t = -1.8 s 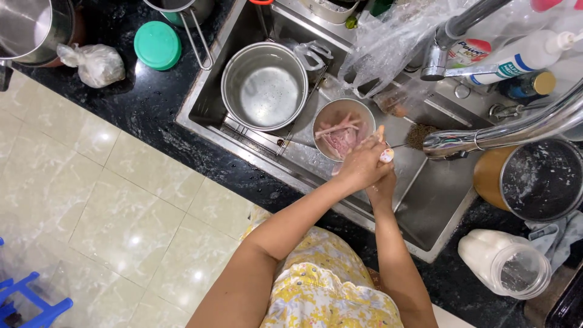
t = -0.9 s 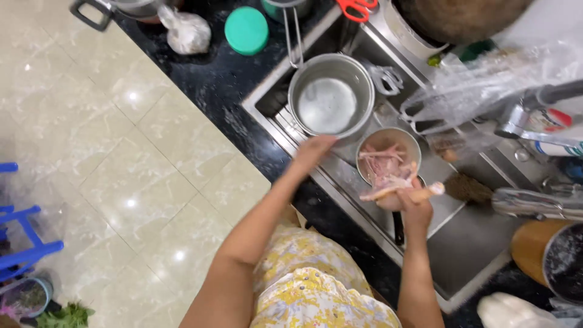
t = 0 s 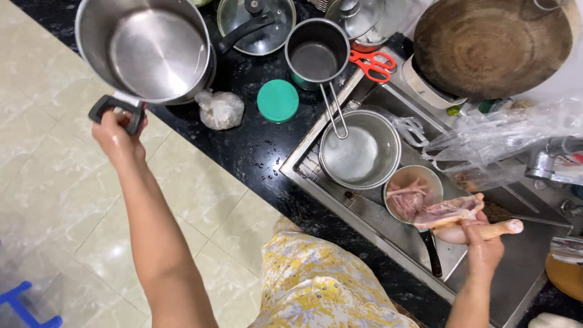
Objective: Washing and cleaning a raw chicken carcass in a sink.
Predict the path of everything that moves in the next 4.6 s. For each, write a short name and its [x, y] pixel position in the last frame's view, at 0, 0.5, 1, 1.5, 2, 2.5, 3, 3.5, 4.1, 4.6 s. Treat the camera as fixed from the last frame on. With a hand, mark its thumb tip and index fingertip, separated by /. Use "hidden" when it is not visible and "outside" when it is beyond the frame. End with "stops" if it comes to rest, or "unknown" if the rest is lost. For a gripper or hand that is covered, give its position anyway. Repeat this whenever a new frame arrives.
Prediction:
raw chicken leg quarter: [457, 220] [330, 150] [283, 162] [335, 202] stops
steel pot with black handles: [146, 47] [258, 144] [261, 158] [343, 208] stops
pale green saucepan with black handle: [414, 193] [414, 193] [414, 193] [403, 190] [412, 195] [433, 217] [458, 249] [483, 267] [515, 287] [522, 297]
pink raw chicken carcass piece: [410, 202] [410, 202] [410, 202] [410, 202] [432, 210] [454, 228] [472, 258] [491, 272] [514, 283] [512, 290]
left hand: [111, 108]/[117, 104] [205, 177]/[211, 169] [198, 179]/[198, 169] [404, 197]/[406, 175] [436, 215]/[419, 186] [455, 233]/[442, 207] [475, 260]/[463, 228] [498, 274]/[479, 235] [520, 280]/[498, 247] [513, 285]/[496, 258]
right hand: [467, 224]/[477, 215] [361, 162]/[361, 152] [289, 189]/[292, 166] [401, 255]/[414, 245] [408, 257]/[413, 255] [435, 281]/[440, 281] [464, 317]/[474, 323] outside outside outside

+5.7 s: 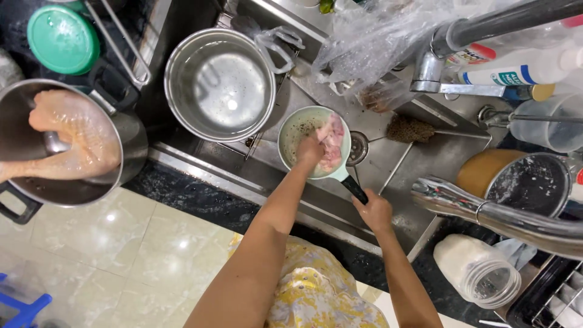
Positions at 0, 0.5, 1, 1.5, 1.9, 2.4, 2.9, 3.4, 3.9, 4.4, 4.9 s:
pale green saucepan with black handle: [314, 143] [304, 131] stops
pink raw chicken carcass piece: [332, 144] [320, 134] stops
raw chicken foot: hidden [306, 126] [295, 133] [304, 138] [314, 133] [303, 118] hidden hidden hidden hidden hidden
chrome faucet lever: [470, 90] [470, 90] [470, 90] [455, 82] [430, 85] stops
left hand: [322, 146]/[317, 134] [306, 137]/[304, 138] [296, 140]/[293, 141] [301, 133]/[307, 142] [310, 121]/[325, 132] [314, 131]/[310, 110] [308, 125]/[303, 111] [307, 107]/[306, 100] [310, 114]/[307, 94] [281, 116]/[298, 116] [292, 108]/[307, 101]
right hand: [353, 197]/[362, 193] [400, 170]/[404, 163] [451, 118]/[460, 107] [480, 81]/[473, 75] [432, 106]/[473, 91] [309, 120]/[320, 110] [309, 112]/[312, 108] [301, 117]/[317, 102] [295, 111]/[314, 94] [306, 107]/[309, 103] [316, 105]/[318, 96]

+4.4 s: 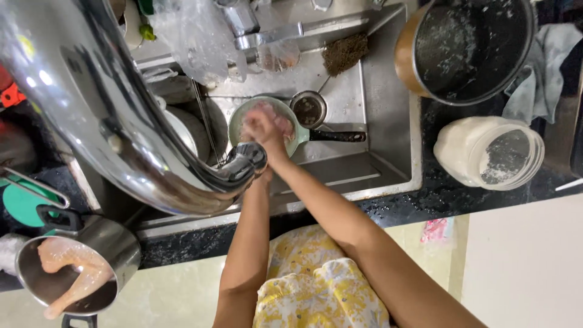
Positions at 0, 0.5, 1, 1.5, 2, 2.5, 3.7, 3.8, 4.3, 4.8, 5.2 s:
pink raw chicken carcass piece: [281, 125] [281, 125] [281, 125] [281, 125] [281, 125] [281, 125] [299, 143] [296, 148] [271, 150] stops
raw chicken foot: hidden hidden hidden [283, 151] [280, 148] [293, 177] [318, 165] [312, 167] [302, 170] [305, 169] [300, 167]
brown scouring pad: [345, 54] [345, 54] [345, 54] [354, 60] [345, 88] hidden [322, 84] stops
left hand: [241, 141]/[255, 127] [237, 134]/[245, 116] [263, 131]/[269, 121] [267, 117]/[283, 125] [265, 119]/[282, 130] [290, 136]/[294, 134] [301, 149]/[303, 146] [292, 147]/[296, 143] [261, 138]/[263, 133] [259, 146]/[257, 137] [246, 145]/[254, 135]
right hand: [242, 128]/[245, 119] [249, 117]/[251, 102] [246, 139]/[248, 112] [355, 81]/[340, 63] [349, 89]/[359, 78] [293, 137]/[290, 123] [299, 140]/[292, 131] [304, 139]/[296, 132] [282, 142]/[278, 124] [282, 138]/[283, 128] [283, 110]/[283, 114]

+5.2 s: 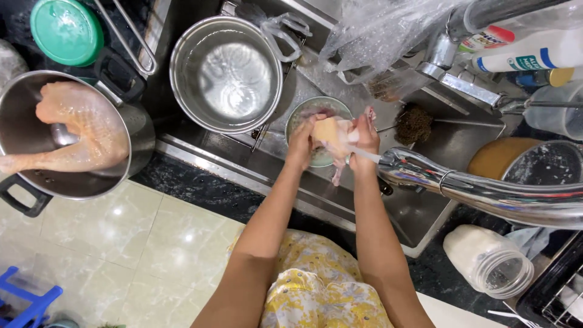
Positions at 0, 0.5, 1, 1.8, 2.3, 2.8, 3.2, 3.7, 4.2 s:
pink raw chicken carcass piece: [334, 136] [339, 141] [337, 139] [339, 139] [331, 136] [328, 122] stops
raw chicken foot: [338, 171] [338, 173] [340, 172] [340, 172] [342, 173] [341, 176] [340, 178] [337, 166] [343, 184]
chrome faucet lever: [470, 88] [470, 88] [470, 88] [470, 88] [470, 88] [470, 88] [476, 89] [442, 64] [416, 45]
left hand: [310, 118]/[322, 115] [326, 146]/[329, 117] [324, 130]/[326, 118] [325, 134]/[323, 129] [309, 120]/[315, 119] [364, 157]/[363, 142] [379, 144]/[376, 149] [335, 145]/[339, 132] [397, 166]/[397, 163]
right hand: [366, 116]/[358, 119] [356, 125]/[341, 126] [349, 139]/[349, 120] [352, 133]/[347, 129] [352, 130]/[347, 128] [399, 116]/[406, 104] [454, 90]/[441, 97] [430, 115]/[428, 110] [459, 259]/[452, 253]

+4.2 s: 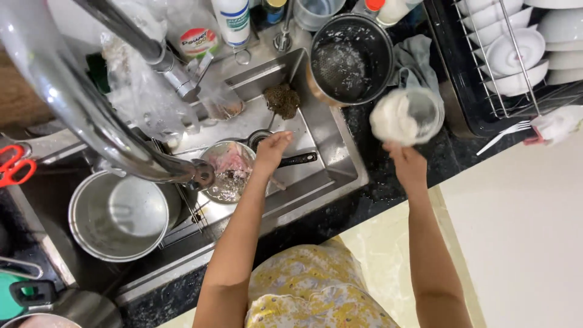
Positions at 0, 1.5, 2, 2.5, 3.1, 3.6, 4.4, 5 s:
open plastic jar of salt: [406, 117] hidden hidden hidden [408, 83] stops
large knife with wooden handle: hidden outside outside outside [241, 239] [453, 253] [423, 166] [394, 149]
round wooden chopping board: hidden outside outside outside outside [236, 308] [394, 162] [386, 160]
left hand: [289, 138]/[291, 134] outside unknown
right hand: [394, 145]/[389, 145] outside outside outside [230, 249]/[228, 235] [501, 277]/[459, 252] [419, 208]/[436, 179] [390, 185]/[404, 161]

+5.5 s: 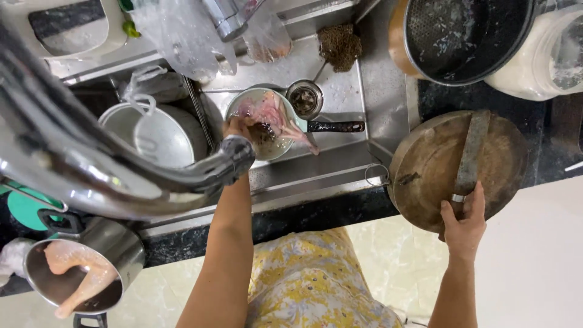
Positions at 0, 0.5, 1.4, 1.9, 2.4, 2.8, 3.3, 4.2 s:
raw chicken foot: [300, 138] [300, 138] [283, 133] [246, 147] [42, 291] [73, 295] stops
large knife with wooden handle: [470, 162] [470, 159] [463, 162] [324, 143] [258, 160] [316, 155] [339, 137] [316, 164]
left hand: [244, 127]/[244, 120] [247, 122]/[246, 122] [304, 152]/[309, 145] [237, 146]/[238, 140] [49, 284]/[28, 289] [233, 147]/[233, 143] [284, 138]/[283, 134] [264, 141]/[260, 139]
right hand: [444, 202]/[479, 182] [444, 200]/[477, 180] [440, 201]/[473, 182] [344, 185]/[347, 158] [285, 193]/[279, 170] [324, 188]/[323, 162] [339, 191]/[348, 167] [318, 189]/[317, 167]

